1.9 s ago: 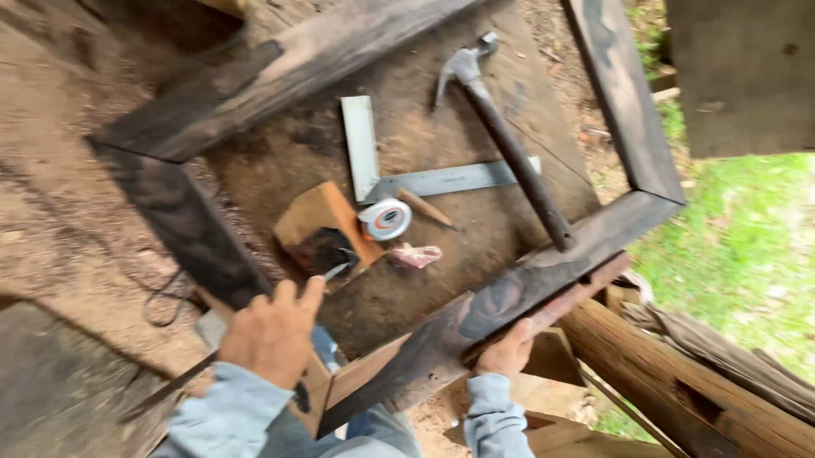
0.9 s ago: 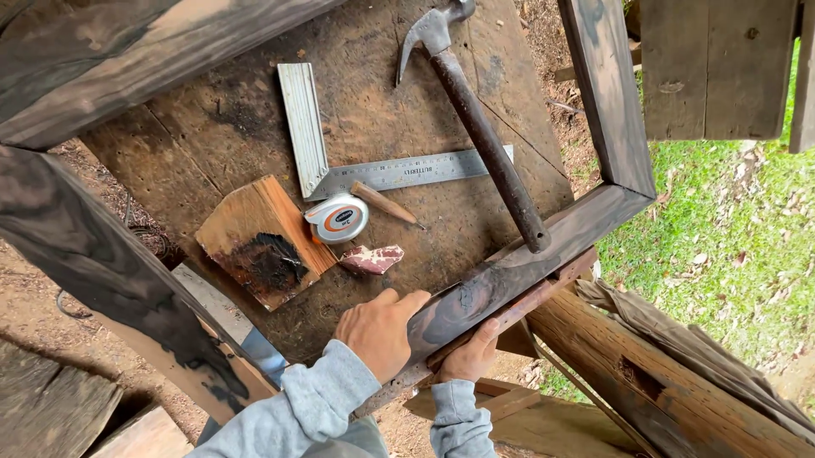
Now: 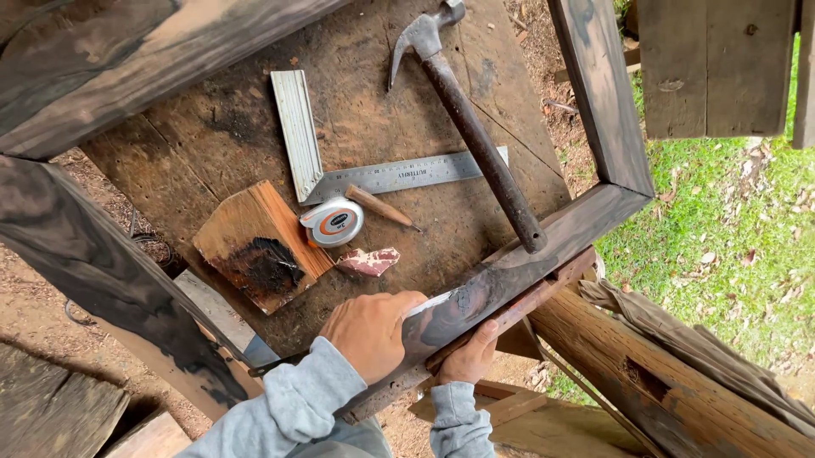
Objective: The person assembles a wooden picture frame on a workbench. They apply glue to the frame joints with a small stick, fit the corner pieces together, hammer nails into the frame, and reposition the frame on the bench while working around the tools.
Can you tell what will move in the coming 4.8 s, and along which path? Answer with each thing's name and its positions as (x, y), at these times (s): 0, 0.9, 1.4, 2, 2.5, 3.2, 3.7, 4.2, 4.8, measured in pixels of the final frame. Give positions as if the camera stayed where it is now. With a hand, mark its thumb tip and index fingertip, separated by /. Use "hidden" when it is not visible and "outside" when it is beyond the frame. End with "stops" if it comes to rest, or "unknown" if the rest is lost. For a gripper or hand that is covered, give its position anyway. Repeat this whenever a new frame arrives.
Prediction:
long flat metal blade: (349, 333) (369, 326) (370, 301) (372, 321) (386, 299) (399, 280) (398, 281) (375, 323) (395, 322)
left hand: (401, 312)/(419, 295) (422, 324)/(443, 294) (427, 310)/(443, 285) (419, 326)/(457, 299) (436, 311)/(426, 298) (440, 311)/(466, 297) (433, 315)/(432, 306) (419, 325)/(448, 300) (444, 319)/(468, 295)

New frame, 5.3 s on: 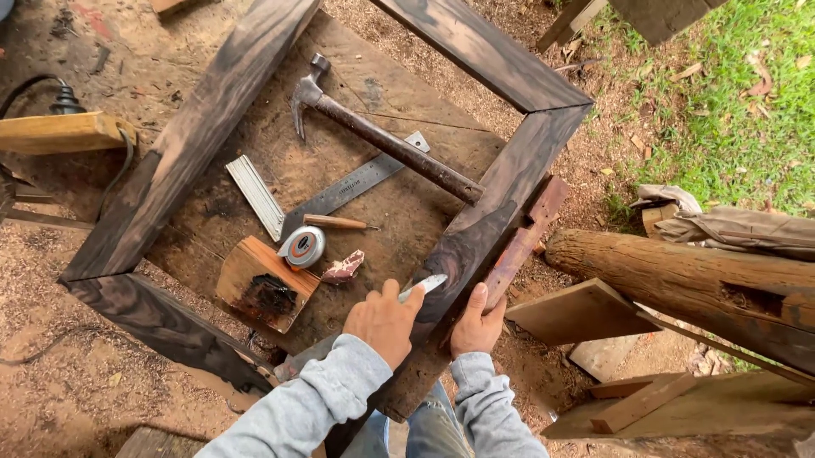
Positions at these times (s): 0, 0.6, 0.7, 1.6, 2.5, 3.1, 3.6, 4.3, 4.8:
long flat metal blade: (360, 327) (357, 330) (354, 326) (357, 316) (363, 310) (267, 396) outside (167, 397) (194, 411)
left hand: (400, 322)/(417, 289) (399, 318)/(419, 290) (395, 315)/(415, 285) (385, 293)/(390, 265) (382, 310)/(385, 274) (273, 391)/(269, 369) outside (182, 382)/(183, 372) (209, 404)/(213, 393)
right hand: (483, 288)/(491, 284) (483, 287)/(491, 281) (482, 286)/(490, 282) (484, 274)/(483, 266) (480, 275)/(480, 267) (483, 268)/(495, 270) (486, 267)/(511, 261) (488, 304)/(497, 304) unknown

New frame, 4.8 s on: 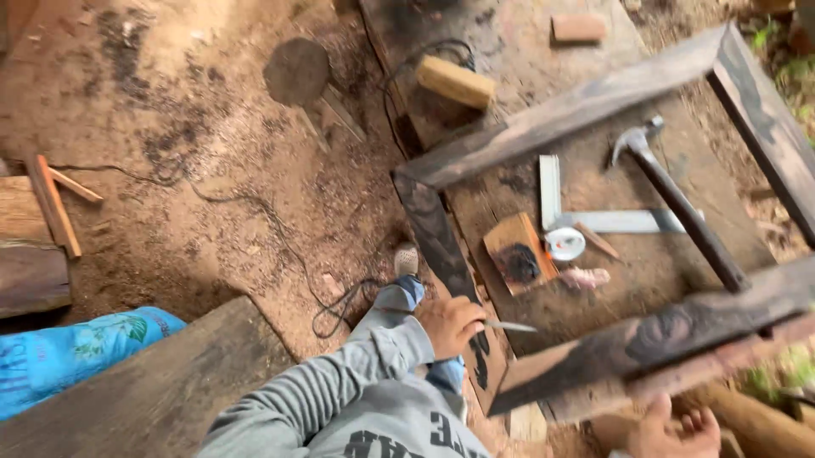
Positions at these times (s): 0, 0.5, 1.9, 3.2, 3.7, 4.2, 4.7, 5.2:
long flat metal blade: (463, 322) (447, 284) (519, 251) (382, 150) (398, 148) (394, 136) (370, 152) (371, 146)
left hand: (486, 324)/(485, 318) (460, 287)/(465, 284) (520, 278)/(533, 281) (377, 168)/(398, 185) (392, 160)/(404, 186) (389, 151)/(405, 177) (373, 167)/(397, 186) (377, 157)/(399, 179)

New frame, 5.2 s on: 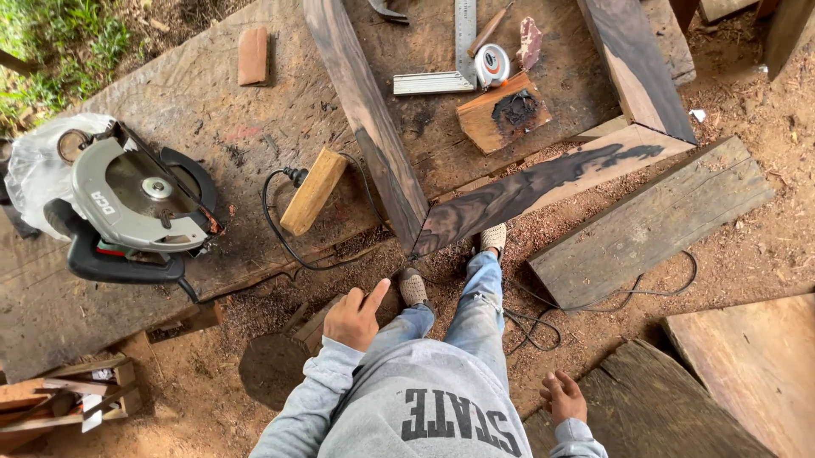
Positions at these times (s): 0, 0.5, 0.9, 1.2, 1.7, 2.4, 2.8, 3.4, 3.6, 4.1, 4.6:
long flat metal blade: (354, 312) (366, 299) (379, 286) (385, 278) (385, 269) (380, 266) (406, 293) (391, 276) (388, 275) (389, 233) (427, 67)
left hand: (365, 304)/(385, 279) (375, 290)/(403, 270) (375, 289)/(409, 270) (386, 279)/(412, 261) (394, 267)/(410, 248) (385, 269)/(407, 250) (406, 288)/(421, 267) (395, 283)/(410, 260) (389, 284)/(404, 259) (410, 223)/(410, 199) (422, 83)/(445, 63)
right hand: (550, 374)/(556, 371) (541, 379)/(544, 378) (539, 375)/(542, 374) (537, 374)/(539, 372) (537, 377)/(538, 376) (542, 375)/(543, 374) (538, 376)/(540, 373) (539, 369)/(540, 368) (538, 371)/(539, 370) stops

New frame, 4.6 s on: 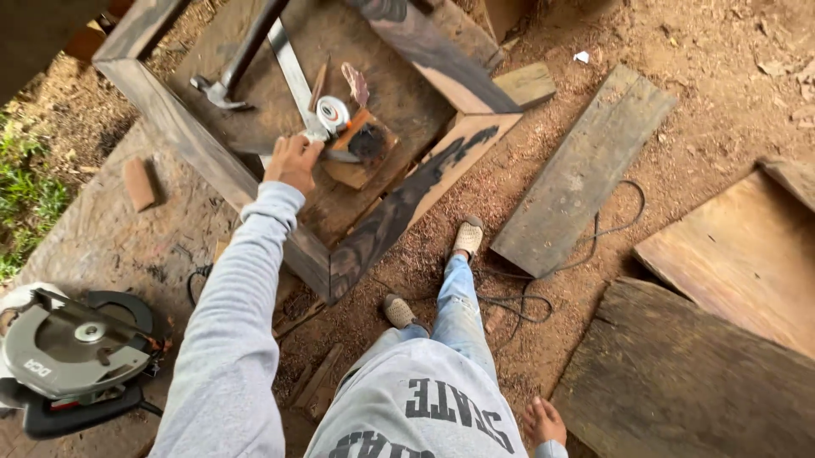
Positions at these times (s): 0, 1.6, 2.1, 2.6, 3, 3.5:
claw hammer: (250, 45) (212, 58) (188, 215) (163, 231) stops
yellow wooden block with plug and cord: (223, 251) (223, 251) (223, 251) (222, 267) (227, 327) (296, 387)
left hand: (312, 164)/(325, 144) (252, 107)/(233, 100) (221, 219)/(205, 228) (278, 260)/(248, 246) (279, 322)/(257, 307) (320, 389)/(316, 370)

